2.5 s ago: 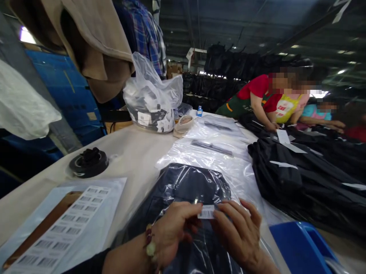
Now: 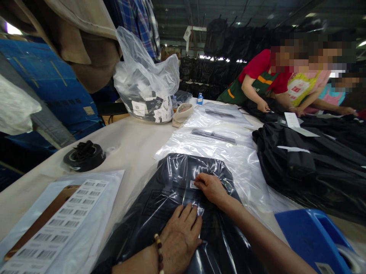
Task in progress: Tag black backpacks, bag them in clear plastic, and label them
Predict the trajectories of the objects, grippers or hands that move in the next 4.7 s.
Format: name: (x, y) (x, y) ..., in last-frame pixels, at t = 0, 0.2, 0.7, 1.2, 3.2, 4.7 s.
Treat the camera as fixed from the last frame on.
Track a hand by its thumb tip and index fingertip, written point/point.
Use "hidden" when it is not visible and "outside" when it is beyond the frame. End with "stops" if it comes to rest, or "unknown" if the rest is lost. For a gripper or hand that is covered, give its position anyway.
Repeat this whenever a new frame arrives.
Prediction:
left hand: (203, 242)/(202, 219) (203, 241)/(202, 219) (202, 240)/(201, 219) (198, 229)/(199, 215) unknown
right hand: (196, 183)/(194, 184) (196, 183)/(194, 183) (197, 183)/(197, 178) (208, 192)/(199, 190) unknown

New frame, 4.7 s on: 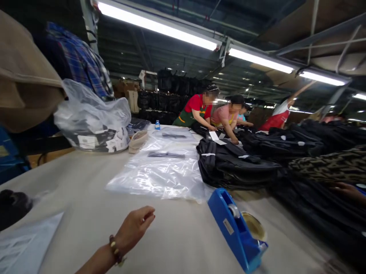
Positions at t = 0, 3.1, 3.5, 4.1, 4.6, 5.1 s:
black backpack with white strap wraps: (237, 158) hidden outside (134, 241) (139, 208) (139, 208)
bunch of paper hang tags: (216, 138) hidden (151, 195) (147, 195) (151, 205) (151, 209)

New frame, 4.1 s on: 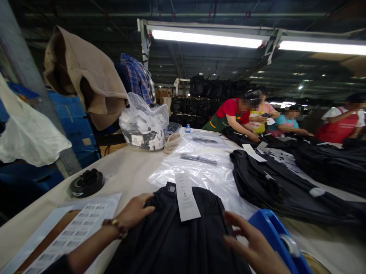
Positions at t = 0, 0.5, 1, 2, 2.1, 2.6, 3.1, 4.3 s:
black backpack with white strap wraps: (180, 240) (187, 209) stops
bunch of paper hang tags: (186, 197) (188, 207) (188, 211) (193, 215) (194, 216) (201, 221) (202, 226) (189, 227)
left hand: (152, 209)/(154, 199) (176, 197)/(185, 192) (179, 192)/(182, 184) (183, 198)/(191, 194) (179, 195)/(188, 191) (168, 208)/(175, 202) (176, 230)/(179, 220) (176, 224)/(181, 221)
right hand: (217, 220)/(214, 201) (194, 200)/(187, 197) (197, 209)/(186, 203) (199, 206)/(196, 207) (199, 206)/(197, 207) (202, 206)/(203, 208) (200, 210)/(202, 212) (199, 217)/(194, 217)

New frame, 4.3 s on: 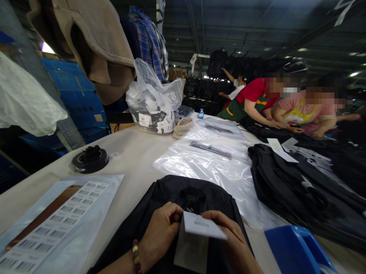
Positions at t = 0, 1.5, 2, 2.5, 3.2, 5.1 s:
bunch of paper hang tags: (197, 234) (189, 231) (187, 218) (186, 208) (184, 220) (188, 215)
left hand: (180, 226)/(186, 222) (191, 259)/(194, 238) unknown
right hand: (211, 224)/(203, 221) (199, 241)/(190, 224) unknown

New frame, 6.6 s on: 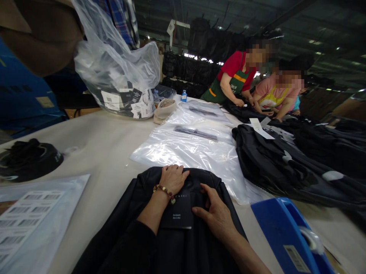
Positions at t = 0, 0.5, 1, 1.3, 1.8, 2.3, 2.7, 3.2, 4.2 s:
left hand: (188, 171)/(185, 171) (189, 171)/(185, 170) (186, 170)/(187, 170) (187, 170)/(185, 171) (189, 170)/(184, 169) (189, 171)/(184, 169) (189, 171)/(185, 171) (173, 164)/(172, 153) (146, 148)/(140, 147)
right hand: (197, 208)/(201, 185) (196, 206)/(200, 185) (195, 207)/(196, 192) (196, 203)/(196, 190) (187, 163)/(183, 163) (181, 165)/(180, 162) (188, 145)/(190, 151) (184, 160)/(186, 151) (188, 174)/(189, 171)

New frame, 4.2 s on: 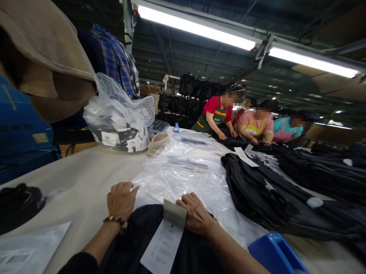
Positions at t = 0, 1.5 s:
left hand: (138, 186)/(133, 184) (121, 211)/(114, 218)
right hand: (179, 213)/(180, 209) (232, 231)/(230, 231)

